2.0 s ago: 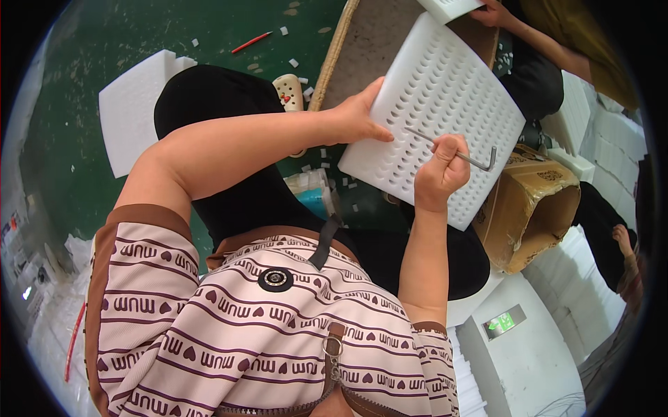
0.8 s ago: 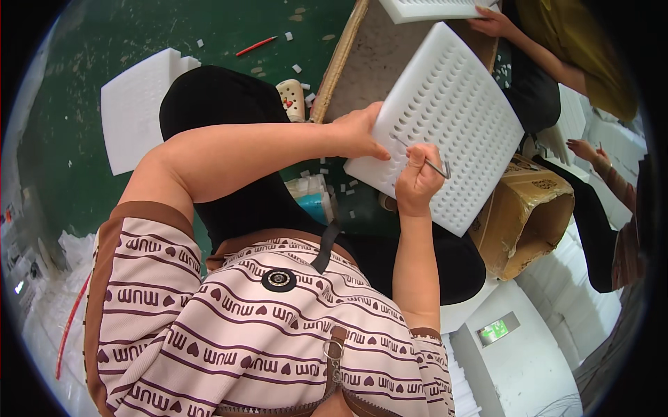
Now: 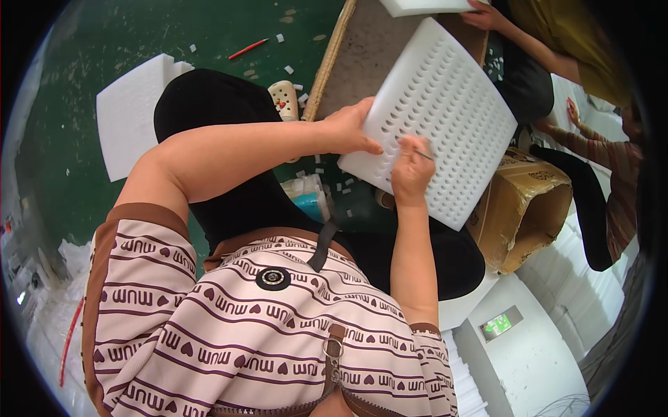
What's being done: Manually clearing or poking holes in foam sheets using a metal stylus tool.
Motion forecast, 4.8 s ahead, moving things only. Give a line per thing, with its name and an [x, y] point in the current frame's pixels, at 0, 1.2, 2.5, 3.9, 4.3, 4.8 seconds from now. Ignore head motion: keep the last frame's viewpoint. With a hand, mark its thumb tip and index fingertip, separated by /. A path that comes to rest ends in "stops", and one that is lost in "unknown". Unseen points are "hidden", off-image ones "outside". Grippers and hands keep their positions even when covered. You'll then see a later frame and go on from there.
white perforated foam sheet: [436, 121] [439, 116] [451, 121] stops
L-shaped metal poking tool: [416, 150] [437, 174] [435, 162] [431, 164] [428, 167] [427, 174]
left hand: [372, 152]/[378, 110] [372, 152]/[378, 115] [372, 138]/[390, 106] [374, 139]/[393, 105] [373, 139]/[390, 105] [381, 126]/[391, 106]
right hand: [413, 141]/[406, 147] [428, 162]/[416, 165] [425, 148]/[415, 149] [420, 149]/[411, 154] [419, 153]/[410, 157] [417, 158]/[408, 163]

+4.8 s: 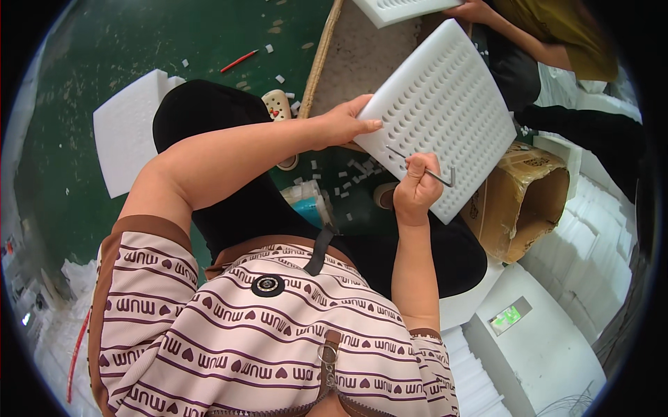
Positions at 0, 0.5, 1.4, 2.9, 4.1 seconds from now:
white perforated foam sheet: [441, 116] [438, 115] [440, 115] [473, 95] [462, 89]
L-shaped metal poking tool: [424, 169] [418, 163] [425, 166] [407, 187] [403, 181]
left hand: [375, 126]/[384, 106] [377, 116]/[384, 104] [374, 112]/[377, 102] [377, 133]/[387, 114] [381, 116]/[389, 102]
right hand: [413, 153]/[404, 160] [407, 150]/[399, 155] [406, 152]/[398, 157] [419, 166]/[415, 160] [415, 161]/[420, 155]

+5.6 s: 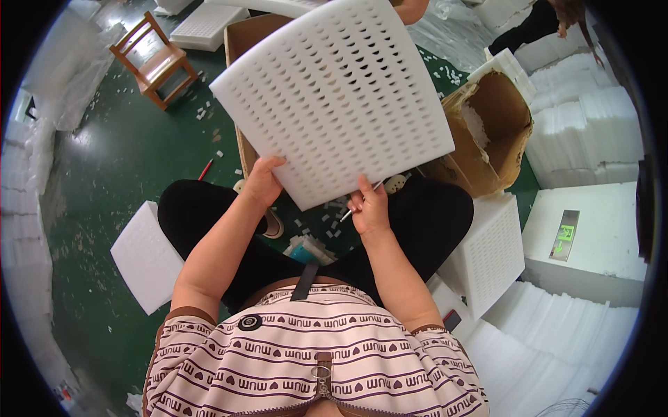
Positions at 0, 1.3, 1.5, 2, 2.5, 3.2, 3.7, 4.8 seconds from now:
white perforated foam sheet: [336, 102] [372, 87] [371, 83] [497, 145] [489, 252] [470, 243] stops
white perforated foam sheet: [146, 256] [146, 256] [146, 256] [146, 256] [146, 256] [146, 256] [146, 250] [101, 222]
L-shaped metal poking tool: [361, 202] [389, 199] [388, 200] [474, 229] [462, 289] [444, 232] [415, 167] [340, 164]
left hand: [280, 166]/[289, 144] outside outside [280, 299]/[293, 310] [283, 220]/[293, 213] [263, 201]/[267, 194] [177, 240]/[166, 242] [131, 249]/[126, 251]
right hand: [361, 177]/[365, 174] [403, 170]/[400, 167] [403, 169]/[398, 166] [499, 222]/[492, 216] [482, 284]/[477, 276] [467, 260]/[461, 257] [425, 142]/[417, 134] [337, 144]/[333, 142]

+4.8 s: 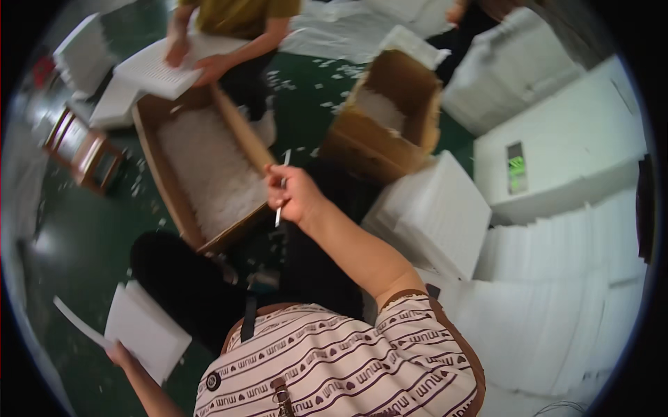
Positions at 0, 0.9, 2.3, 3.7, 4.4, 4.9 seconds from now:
white perforated foam sheet: [83, 324] [233, 186] [189, 189] [207, 178] stops
L-shaped metal poking tool: [283, 188] [339, 163] [257, 137] [306, 145] [306, 154] [296, 161]
left hand: [121, 344]/[118, 348] [183, 241]/[196, 224] [164, 246]/[172, 242] [250, 208]/[258, 205] [244, 206]/[250, 203] [245, 206]/[251, 204]
right hand: [272, 170]/[268, 169] [318, 137]/[314, 148] [251, 149]/[254, 149] [297, 144]/[293, 156] [290, 156]/[290, 169] [276, 168]/[278, 177]

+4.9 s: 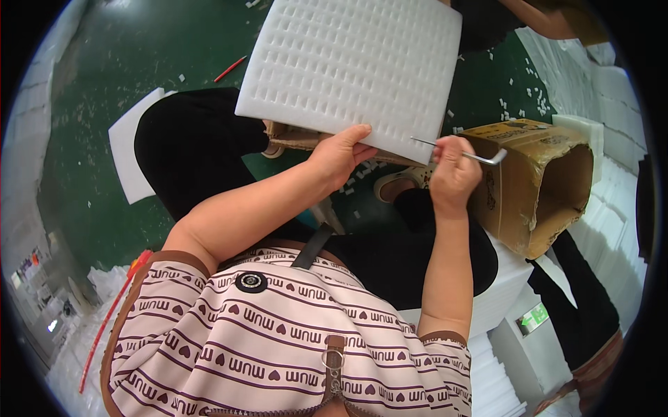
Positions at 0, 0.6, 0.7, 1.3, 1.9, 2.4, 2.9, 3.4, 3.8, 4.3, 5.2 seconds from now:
white perforated foam sheet: [355, 71] [355, 69] [355, 69] [353, 64] [355, 66] [355, 70] [364, 69] [369, 74] stops
L-shaped metal poking tool: [461, 153] [437, 148] [453, 154] [413, 141] [431, 143] [406, 131] [421, 130] [406, 138] [434, 147] [430, 141] [367, 140]
left hand: [365, 129]/[370, 128] [367, 129]/[373, 130] [366, 129]/[373, 130] [368, 131]/[375, 131] [361, 118]/[378, 130] [280, 94]/[289, 97] [302, 86]/[289, 80] [304, 89]/[288, 78] [307, 92]/[290, 82] [308, 92]/[289, 82] [315, 92]/[294, 84]
right hand: [437, 136]/[428, 143] [417, 134]/[411, 142] [434, 138]/[425, 143] [402, 133]/[396, 136] [398, 128]/[393, 132] [384, 130]/[385, 135] [394, 131]/[392, 140] [387, 128]/[384, 139] [410, 135]/[406, 146] [396, 131]/[393, 139] [362, 131]/[361, 139]

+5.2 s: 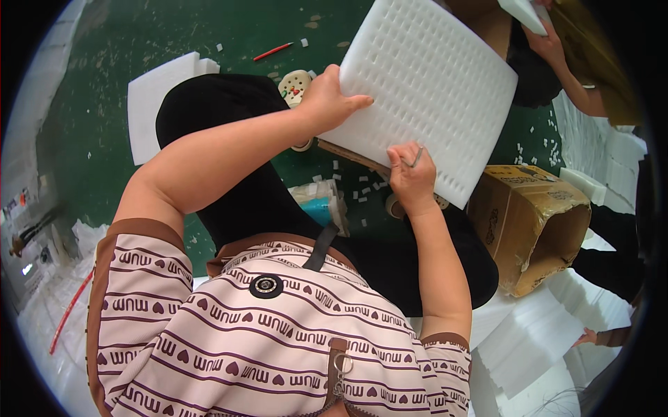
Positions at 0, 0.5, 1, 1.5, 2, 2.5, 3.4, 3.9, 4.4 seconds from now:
L-shaped metal poking tool: [407, 162] [431, 165] [425, 156] [406, 143] [397, 149] [408, 154] [413, 156] [398, 152] [388, 157]
left hand: [368, 101]/[346, 87] [368, 102]/[346, 86] [369, 101]/[346, 86] [373, 102]/[351, 85] [374, 99]/[354, 89] [370, 85]/[352, 92] [367, 86]/[355, 93] [372, 94]/[360, 103] [373, 94]/[360, 102]
right hand: [404, 153]/[402, 159] [406, 150]/[402, 157] [402, 144]/[400, 151] [382, 134]/[381, 141] [383, 138]/[381, 144] [383, 142]/[381, 146] [380, 140]/[378, 147] [373, 140]/[371, 145] [366, 145]/[364, 149]

